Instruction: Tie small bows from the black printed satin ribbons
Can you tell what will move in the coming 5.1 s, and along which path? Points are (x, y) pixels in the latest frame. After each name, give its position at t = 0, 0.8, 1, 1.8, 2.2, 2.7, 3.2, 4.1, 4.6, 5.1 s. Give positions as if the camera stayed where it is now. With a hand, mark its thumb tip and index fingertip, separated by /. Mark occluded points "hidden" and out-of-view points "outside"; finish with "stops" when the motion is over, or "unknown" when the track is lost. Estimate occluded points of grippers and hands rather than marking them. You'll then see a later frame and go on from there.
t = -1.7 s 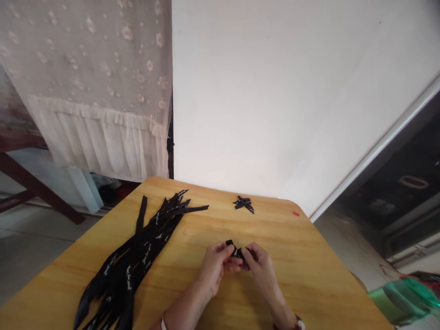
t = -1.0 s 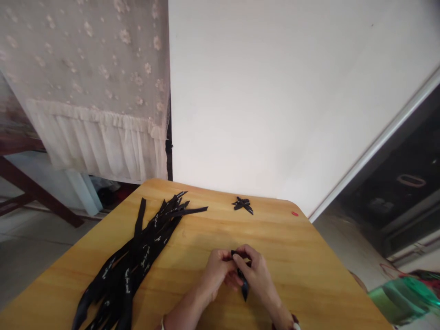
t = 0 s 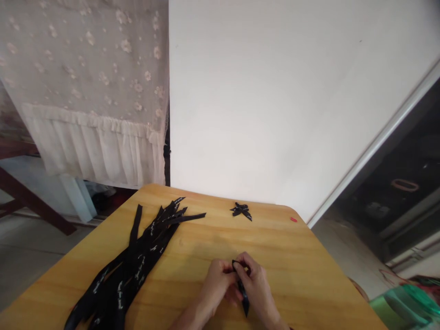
black satin ribbon bow: (239, 278) (232, 257) (232, 258) (234, 259) (234, 260) (231, 257) (229, 256) (232, 262) (233, 260) (239, 275)
left hand: (244, 273)/(247, 280) (232, 256)/(229, 257) (234, 257)/(231, 259) (231, 251)/(230, 256) (236, 261)/(232, 262) (232, 257)/(227, 257) (230, 256)/(225, 257) (231, 254)/(232, 260) (234, 258)/(233, 260) (242, 275)/(243, 276)
right hand: (235, 262)/(237, 272) (244, 251)/(238, 256) (238, 256)/(237, 261) (239, 255)/(241, 267) (240, 256)/(240, 268) (251, 252)/(241, 256) (249, 252)/(240, 256) (238, 259)/(240, 270) (239, 258)/(242, 269) (238, 260)/(238, 270)

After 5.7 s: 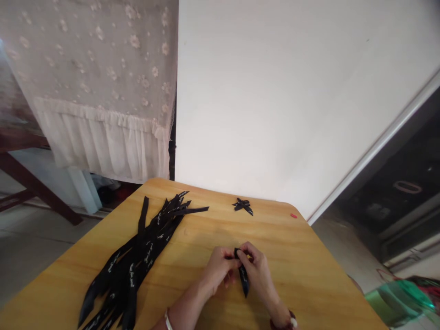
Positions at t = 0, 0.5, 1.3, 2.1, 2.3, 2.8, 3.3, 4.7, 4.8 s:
black satin ribbon bow: (240, 263) (235, 251) (243, 247) (236, 251) stops
left hand: (244, 261)/(245, 265) (236, 249)/(231, 252) (225, 240)/(224, 238) (237, 254)/(234, 252) (235, 249)/(231, 250) (234, 251)/(230, 251) stops
right hand: (237, 249)/(240, 259) (236, 251)/(237, 258) (245, 246)/(248, 253) (237, 252)/(238, 258) (242, 245)/(238, 250) (237, 251)/(236, 249) (235, 250)/(237, 259) stops

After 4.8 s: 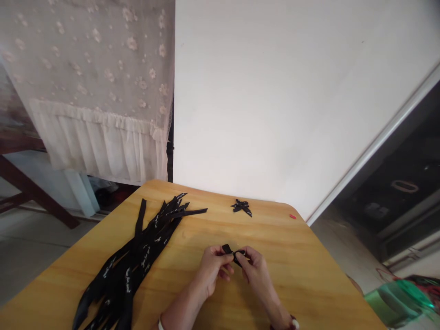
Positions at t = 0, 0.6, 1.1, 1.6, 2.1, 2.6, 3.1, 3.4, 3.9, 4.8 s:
black satin ribbon bow: (233, 253) (233, 255) (240, 247) (236, 243) (232, 249) (238, 251) (235, 250) (234, 252) (231, 252) (234, 256)
left hand: (236, 256)/(230, 256) (234, 250)/(229, 254) (234, 250)/(236, 247) (236, 250)/(234, 243) (230, 250)/(228, 251) (228, 247)/(226, 239) (237, 255)/(234, 252) (236, 253)/(234, 253) (232, 251)/(227, 249) (237, 257)/(233, 256)
right hand: (237, 251)/(238, 260) (237, 252)/(238, 259) (243, 248)/(243, 250) (239, 253)/(232, 249) (242, 251)/(242, 246) (240, 251)/(240, 256) (236, 254)/(236, 258) (234, 256)/(233, 254) (241, 248)/(238, 251) (240, 251)/(241, 263)

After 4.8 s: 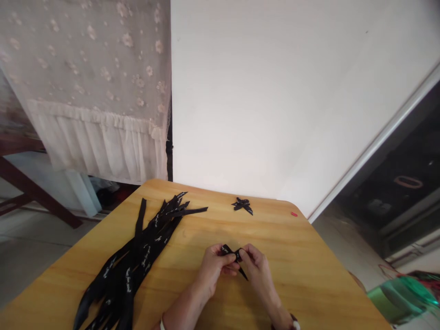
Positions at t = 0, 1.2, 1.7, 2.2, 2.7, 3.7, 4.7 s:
black satin ribbon bow: (234, 255) (234, 249) (235, 251) (242, 244) (233, 247) (236, 252) (238, 255)
left hand: (238, 255)/(234, 255) (237, 253)/(232, 249) (237, 253)/(233, 254) (233, 246)/(234, 245) (235, 250)/(237, 248) (235, 253)/(231, 253) (237, 253)/(237, 253)
right hand: (241, 250)/(242, 262) (247, 241)/(242, 251) (238, 250)/(239, 259) (246, 245)/(247, 251) (240, 250)/(233, 249) (238, 253)/(238, 257) (247, 245)/(243, 248)

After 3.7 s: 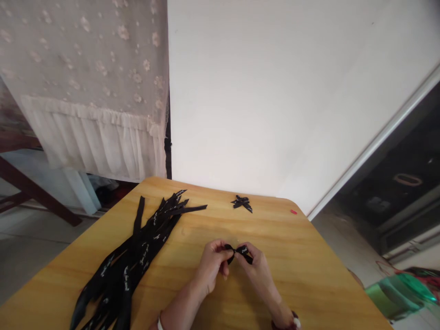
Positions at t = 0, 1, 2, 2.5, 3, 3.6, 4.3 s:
black satin ribbon bow: (235, 250) (237, 253) (239, 266) (234, 249) (236, 247) (234, 249) (232, 248)
left hand: (234, 251)/(230, 251) (236, 251)/(236, 251) (242, 261)/(244, 266) (234, 247)/(230, 249) (230, 242)/(230, 243) (235, 250)/(232, 249) (233, 250)/(228, 249)
right hand: (236, 251)/(237, 255) (246, 243)/(242, 246) (236, 250)/(236, 259) (248, 241)/(239, 250) (239, 247)/(239, 252) (237, 247)/(237, 256) (237, 249)/(236, 252)

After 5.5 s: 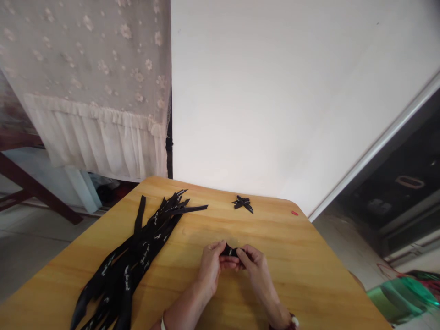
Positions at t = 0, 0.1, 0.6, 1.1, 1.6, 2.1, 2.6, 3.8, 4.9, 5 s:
black satin ribbon bow: (231, 251) (231, 251) (234, 249) (234, 249) (240, 263) (241, 268) (241, 269) (235, 251) stops
left hand: (228, 240)/(229, 248) (228, 240)/(229, 248) (236, 250)/(232, 249) (234, 248)/(230, 248) (241, 261)/(244, 258) (244, 266)/(246, 266) (243, 267)/(245, 269) (235, 249)/(234, 250) stops
right hand: (237, 248)/(237, 259) (237, 248)/(238, 259) (242, 244)/(242, 257) (239, 247)/(241, 258) (238, 250)/(238, 258) (237, 254)/(238, 259) (236, 255)/(237, 261) (245, 243)/(241, 257) (242, 246)/(243, 257) (238, 248)/(240, 257)

